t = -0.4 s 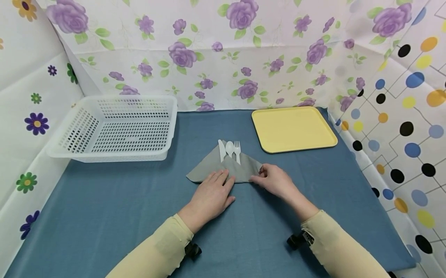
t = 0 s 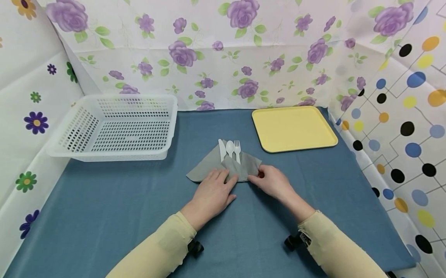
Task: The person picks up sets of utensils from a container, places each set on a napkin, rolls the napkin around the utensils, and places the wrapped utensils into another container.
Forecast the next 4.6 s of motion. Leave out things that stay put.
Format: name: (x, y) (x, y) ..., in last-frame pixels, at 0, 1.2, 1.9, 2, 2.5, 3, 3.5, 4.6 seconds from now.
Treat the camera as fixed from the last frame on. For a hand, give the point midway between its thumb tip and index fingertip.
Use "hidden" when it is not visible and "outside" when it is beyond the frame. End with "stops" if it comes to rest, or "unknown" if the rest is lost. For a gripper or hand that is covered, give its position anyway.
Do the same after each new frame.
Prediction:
left hand: (234, 185) (235, 184) (228, 184) (228, 184) (225, 186) stops
right hand: (251, 178) (236, 175) (233, 173) (233, 174) (235, 177) (234, 179) (234, 182) (234, 189)

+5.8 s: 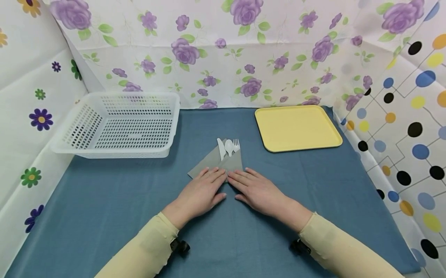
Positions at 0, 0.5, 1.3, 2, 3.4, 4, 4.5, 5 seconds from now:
left hand: (223, 183) (200, 169) (209, 169) (204, 169) (202, 175) (211, 173) (211, 165) (211, 178)

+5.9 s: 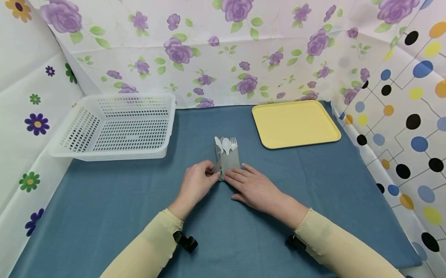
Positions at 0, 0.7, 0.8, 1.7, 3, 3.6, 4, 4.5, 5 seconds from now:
left hand: (215, 173) (222, 171) (222, 171) (226, 171) (230, 179) (231, 181) (227, 182) (227, 185) (228, 185)
right hand: (226, 186) (226, 187) (226, 187) (232, 190) (240, 180) (238, 183) stops

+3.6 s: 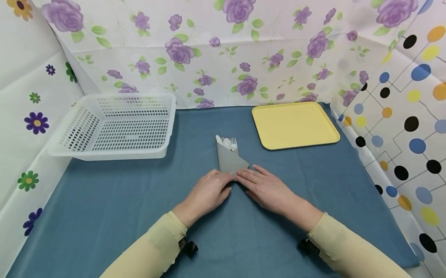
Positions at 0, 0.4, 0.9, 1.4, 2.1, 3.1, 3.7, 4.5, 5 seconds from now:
right hand: (238, 184) (238, 184) (237, 184) (238, 187) (237, 187) (239, 162) (237, 161) (240, 168) (238, 181)

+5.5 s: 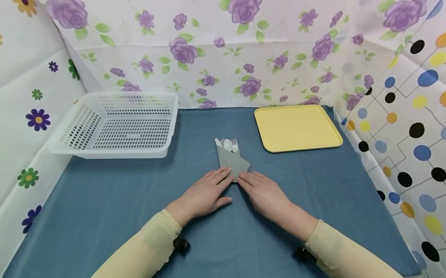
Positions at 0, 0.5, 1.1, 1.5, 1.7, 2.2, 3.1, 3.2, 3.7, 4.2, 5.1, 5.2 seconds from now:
left hand: (230, 186) (221, 174) (220, 170) (221, 171) (220, 173) (222, 172) (226, 171) (227, 170) (229, 169) stops
right hand: (239, 184) (239, 184) (238, 183) (238, 183) (237, 183) (238, 184) (238, 184) (238, 184) (238, 184) (238, 185) (235, 178) (236, 173)

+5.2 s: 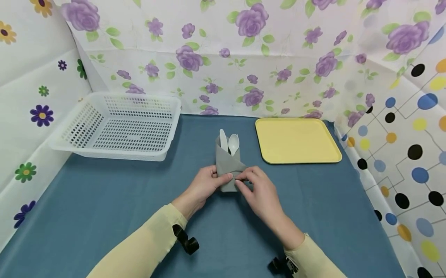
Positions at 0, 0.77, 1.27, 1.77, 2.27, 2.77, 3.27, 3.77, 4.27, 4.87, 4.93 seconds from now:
gray napkin with white plastic cutlery: (228, 162) (224, 160) (223, 161) (222, 161) (218, 158) (217, 158) (219, 159) (221, 161) stops
right hand: (233, 181) (233, 172) (234, 171) (233, 170) (235, 167) (227, 168) (229, 167) (229, 170) (229, 173) stops

